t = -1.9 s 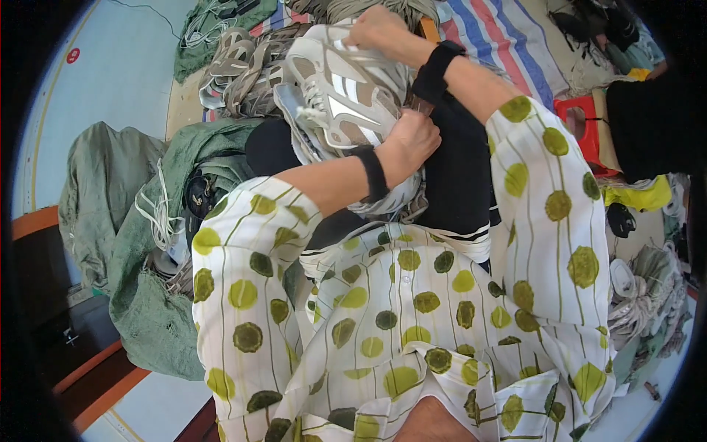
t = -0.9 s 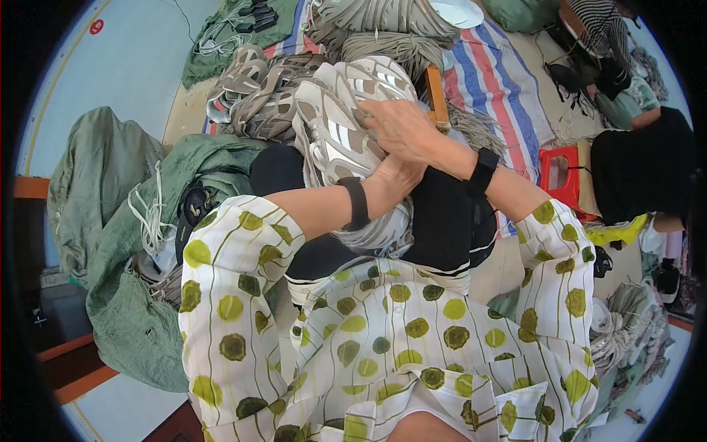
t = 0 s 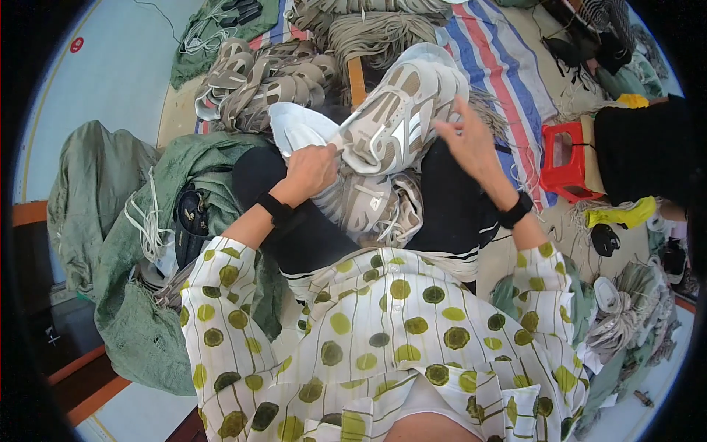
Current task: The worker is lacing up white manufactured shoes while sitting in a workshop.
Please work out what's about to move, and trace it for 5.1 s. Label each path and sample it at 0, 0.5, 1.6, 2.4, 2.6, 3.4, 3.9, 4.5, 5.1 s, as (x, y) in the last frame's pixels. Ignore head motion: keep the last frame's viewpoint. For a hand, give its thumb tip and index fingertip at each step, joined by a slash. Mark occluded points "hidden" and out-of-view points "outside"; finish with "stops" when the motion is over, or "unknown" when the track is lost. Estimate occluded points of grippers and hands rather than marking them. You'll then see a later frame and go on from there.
stack of beige and white shoe uppers: (402, 113) (423, 111) (389, 94) (386, 95) (390, 102) (390, 103) (389, 88) stops
white flat shoelace: hidden hidden hidden hidden hidden (432, 243) (420, 176) (415, 160) (417, 119)
left hand: (335, 163)/(326, 159) (373, 161)/(360, 157) (356, 121)/(352, 104) (367, 131)/(388, 106) (368, 135)/(383, 108) (417, 233)/(416, 230) (385, 163)/(385, 164) (229, 172)/(235, 167) (315, 70)/(335, 65)
right hand: (437, 128)/(454, 104) (419, 150)/(453, 125) (432, 113)/(425, 98) (424, 116)/(423, 105) (425, 116)/(423, 101) (422, 110)/(423, 96) (463, 195)/(447, 175) (574, 176)/(575, 164) (462, 112)/(455, 110)

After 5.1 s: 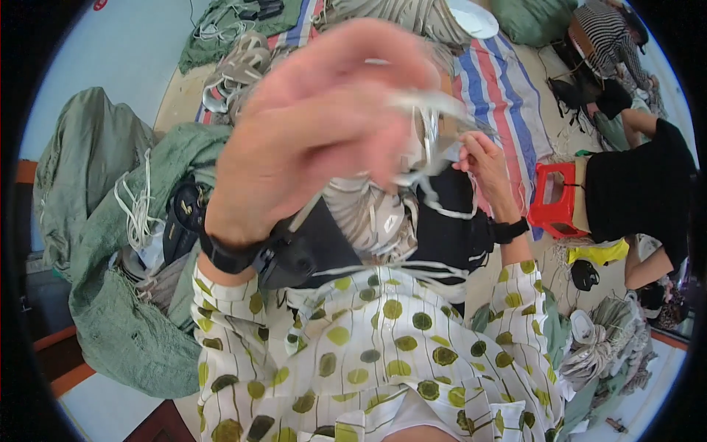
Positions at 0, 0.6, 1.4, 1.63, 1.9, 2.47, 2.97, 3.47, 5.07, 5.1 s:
white flat shoelace: (431, 149) (404, 108) (405, 109) (405, 112) (402, 114) (415, 113) (404, 113) (396, 110) (394, 96) (391, 96)
left hand: (378, 95)/(391, 92) (391, 107)/(373, 92) (401, 111)/(391, 99) (403, 111)/(400, 100) (399, 112)/(399, 101) (396, 115)/(394, 109) (387, 103)/(387, 98) (220, 127)/(218, 128) (58, 164)/(61, 150) (76, 150)/(81, 136)
right hand: (465, 144)/(458, 142) (421, 117)/(423, 115) (417, 117)/(419, 118) (416, 117)/(420, 113) (415, 116)/(414, 111) (443, 127)/(439, 122) (428, 158)/(430, 142) (545, 196)/(539, 178) (573, 236)/(571, 223) (560, 222)/(556, 211)

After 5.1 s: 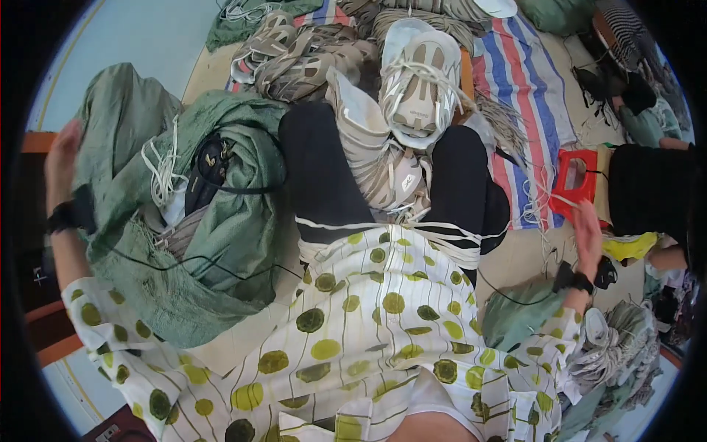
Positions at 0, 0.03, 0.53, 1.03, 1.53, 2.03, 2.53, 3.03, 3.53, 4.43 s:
white flat shoelace: (425, 73) (422, 72) (445, 87) (427, 82) (439, 83) (396, 66) (280, 89) (249, 92) (396, 78) (436, 74)
left hand: (89, 117)/(93, 106) (109, 104)/(114, 93) (423, 83)/(429, 75) (408, 88)/(410, 75) (419, 95)/(422, 86) (342, 47)/(345, 41) (127, 105)/(130, 101) (44, 170)/(47, 162) (356, 77)/(356, 80) (417, 87)/(417, 71)
right hand: (597, 229)/(596, 216) (584, 213)/(581, 202) (465, 84)/(461, 86) (445, 102)/(445, 103) (455, 83)/(454, 82) (462, 83)/(462, 80) (442, 86)/(436, 80) (404, 74)/(397, 68) (444, 68)/(441, 60) (458, 106)/(459, 89)

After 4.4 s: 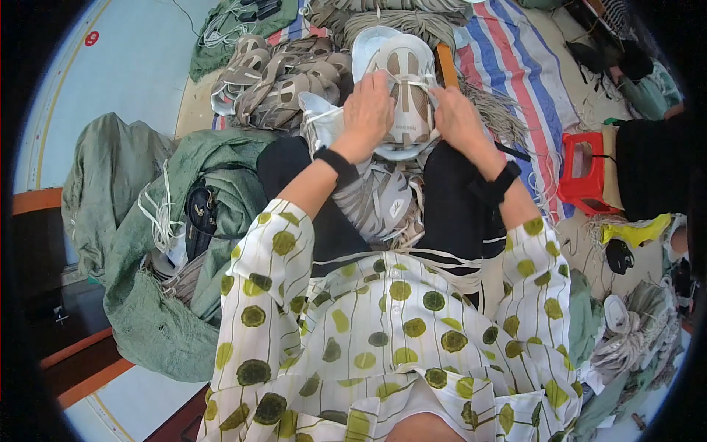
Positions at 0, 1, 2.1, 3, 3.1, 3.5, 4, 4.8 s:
white flat shoelace: (409, 81) (406, 85) (387, 85) (397, 85) (398, 85) (385, 90) (412, 88) (410, 84)
left hand: (390, 98)/(387, 82) (385, 95)/(384, 86) (414, 113)/(418, 100) (421, 114)/(417, 117) (419, 112)/(413, 115) (418, 110)/(413, 109) (390, 103)/(399, 98) (399, 81)/(400, 81)
right hand: (438, 110)/(437, 92) (405, 129)/(400, 108) (429, 104)/(424, 79) (432, 95)/(430, 88) (433, 94)/(430, 87) (430, 99)/(426, 92) (427, 111)/(422, 108) (423, 92)/(420, 96)

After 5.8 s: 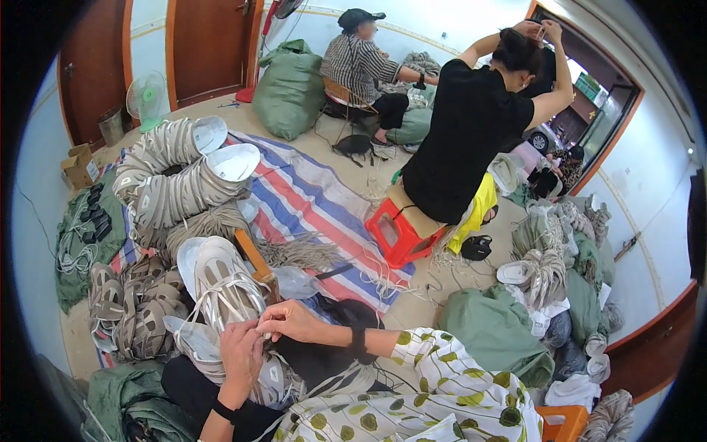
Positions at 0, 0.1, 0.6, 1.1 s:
white flat shoelace: (243, 309) (243, 312) (251, 365) (254, 420)
left hand: (260, 345)/(261, 332) (260, 343)/(261, 331) (303, 435)/outside outside
right hand: (262, 328)/(264, 332) (262, 331)/(264, 333) (253, 277)/(254, 275) (231, 277)/(230, 266)

